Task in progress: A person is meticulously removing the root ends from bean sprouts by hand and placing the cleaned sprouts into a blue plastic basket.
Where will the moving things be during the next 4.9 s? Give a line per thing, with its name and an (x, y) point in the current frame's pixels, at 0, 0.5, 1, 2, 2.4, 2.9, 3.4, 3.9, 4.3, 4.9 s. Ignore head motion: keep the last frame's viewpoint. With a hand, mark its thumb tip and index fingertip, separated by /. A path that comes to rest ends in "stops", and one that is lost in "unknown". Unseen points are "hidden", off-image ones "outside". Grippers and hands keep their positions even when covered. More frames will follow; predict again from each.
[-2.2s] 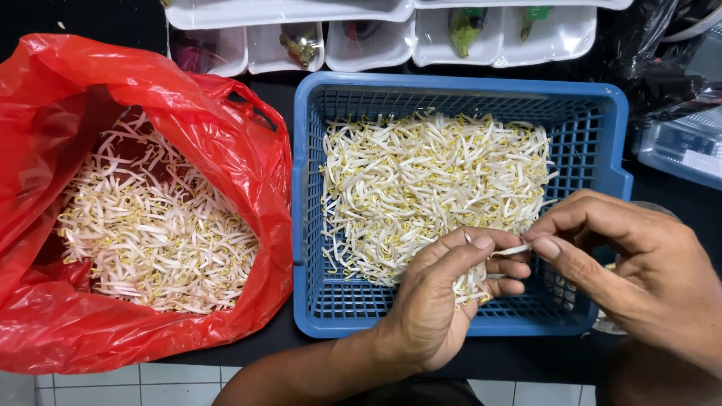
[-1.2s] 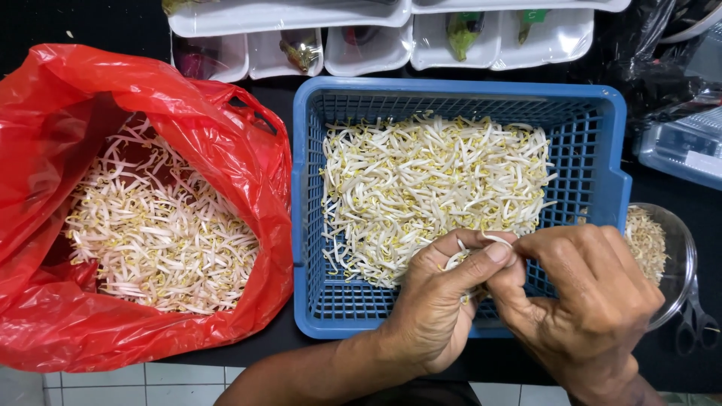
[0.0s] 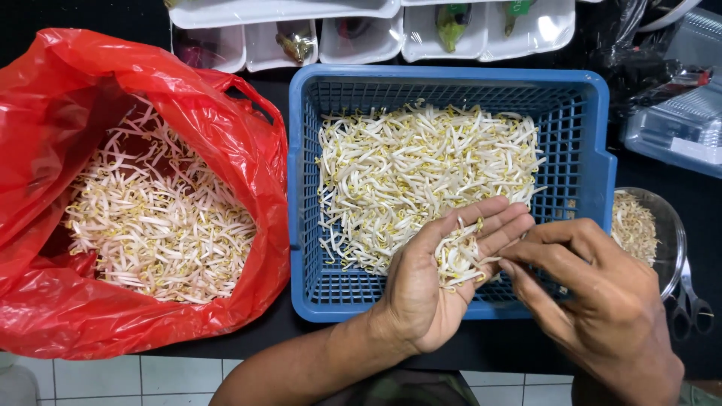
handful of bean sprouts: (459, 256) (465, 259) (457, 249) (458, 254) (458, 258) (454, 256) (463, 253) (462, 249) (463, 258) (472, 267)
left hand: (457, 215)/(504, 203) (502, 239)/(504, 236) (488, 226)/(485, 221) (440, 203)/(501, 201) (459, 215)/(502, 202) (456, 216)/(500, 202) (500, 241)/(508, 224) (507, 238)/(506, 235) (439, 201)/(520, 213) (452, 203)/(520, 219)
right hand: (507, 268)/(509, 245) (502, 226)/(505, 207) (492, 217)/(503, 215) (597, 277)/(598, 256) (471, 270)/(482, 249) (463, 269)/(471, 260) (524, 216)/(534, 212) (518, 220)/(525, 226) (655, 246)/(632, 261) (502, 248)/(483, 211)

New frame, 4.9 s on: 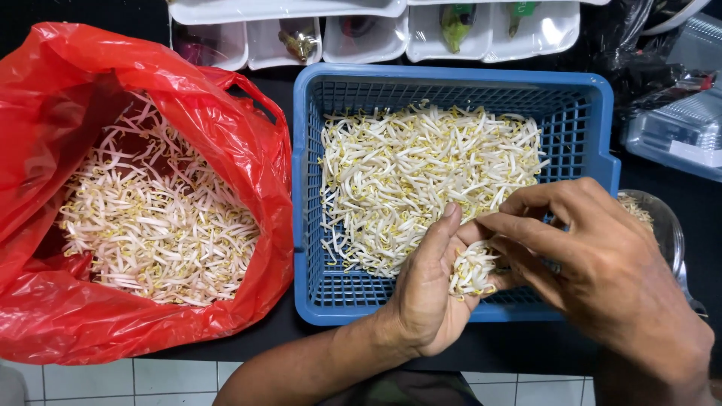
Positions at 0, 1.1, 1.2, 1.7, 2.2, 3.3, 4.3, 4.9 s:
handful of bean sprouts: (473, 271) (477, 267) (478, 268) (466, 260) (464, 253) (452, 259) (451, 255) (468, 265)
left hand: (453, 206)/(521, 222) (466, 211)/(518, 211) (468, 211)/(523, 212) (446, 200)/(521, 190) (457, 193)/(516, 188) (481, 213)/(488, 212) (431, 189)/(501, 215) (451, 196)/(530, 212)
right hand: (503, 252)/(484, 215) (502, 251)/(511, 221) (502, 243)/(520, 230) (548, 260)/(545, 227) (499, 245)/(500, 220) (494, 223)/(509, 220) (605, 235)/(601, 244) (502, 277)/(499, 244)

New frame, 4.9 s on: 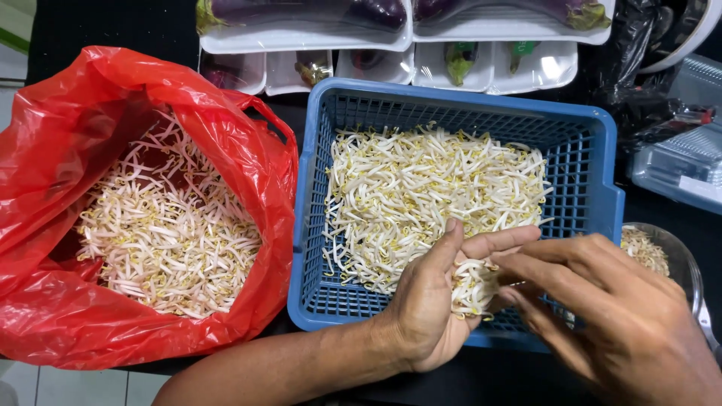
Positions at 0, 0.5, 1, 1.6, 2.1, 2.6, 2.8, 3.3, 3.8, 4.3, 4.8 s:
handful of bean sprouts: (474, 286) (466, 283) (468, 292) (473, 288) (474, 283) (465, 278) (461, 281) (460, 281) (461, 285) (471, 288) (467, 284)
single bean sprout: hidden (490, 258) (511, 259) (514, 250) (537, 227) hidden hidden hidden hidden hidden hidden
left hand: (456, 215)/(537, 234) (482, 239)/(511, 242) (492, 254)/(515, 249) (510, 259)/(515, 257) (515, 265)/(533, 252) (493, 247)/(503, 244) (496, 243)/(493, 244) (496, 246)/(491, 245) (490, 239)/(497, 249) (461, 215)/(536, 241) (468, 235)/(515, 236)
right hand: (509, 298)/(504, 263) (513, 263)/(497, 240) (534, 262)/(524, 243) (532, 243)/(539, 237) (564, 209)/(573, 226) (553, 226)/(564, 252) (596, 256)/(600, 252) (505, 246)/(512, 243) (535, 250)/(531, 262) (582, 309)/(578, 272) (517, 241)/(526, 243)

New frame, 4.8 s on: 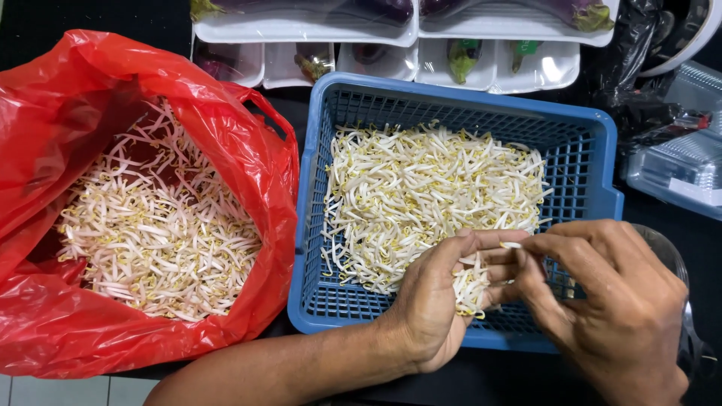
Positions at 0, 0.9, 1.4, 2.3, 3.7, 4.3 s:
handful of bean sprouts: (470, 286) (475, 294) (472, 299) (475, 292) (481, 300) (478, 298)
left hand: (473, 237)/(520, 238) (448, 212)/(543, 249) (446, 209)/(521, 249) (509, 245)/(506, 242) (472, 219)/(540, 254) (479, 232)/(529, 249)
right hand: (523, 244)/(533, 247) (640, 304)/(652, 264) (470, 283)/(479, 262) (520, 239)/(524, 235) (516, 290)/(485, 253) (528, 292)/(521, 261)

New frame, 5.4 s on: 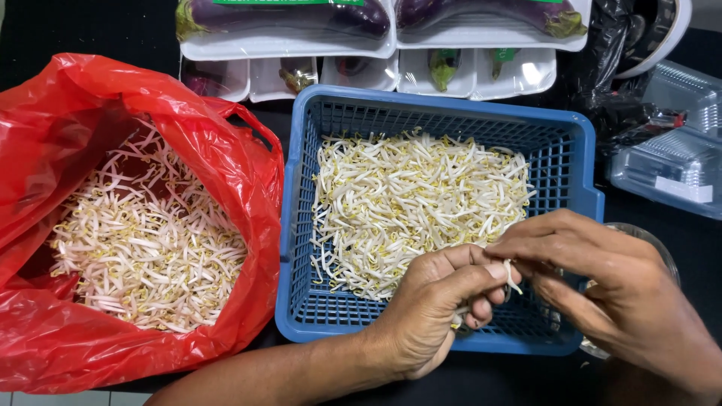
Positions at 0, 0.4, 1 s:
left hand: (506, 269)/(513, 279) (498, 255)/(511, 283) (498, 259)/(513, 280)
right hand: (524, 276)/(497, 249) (527, 280)/(509, 265) (510, 266)/(508, 257)

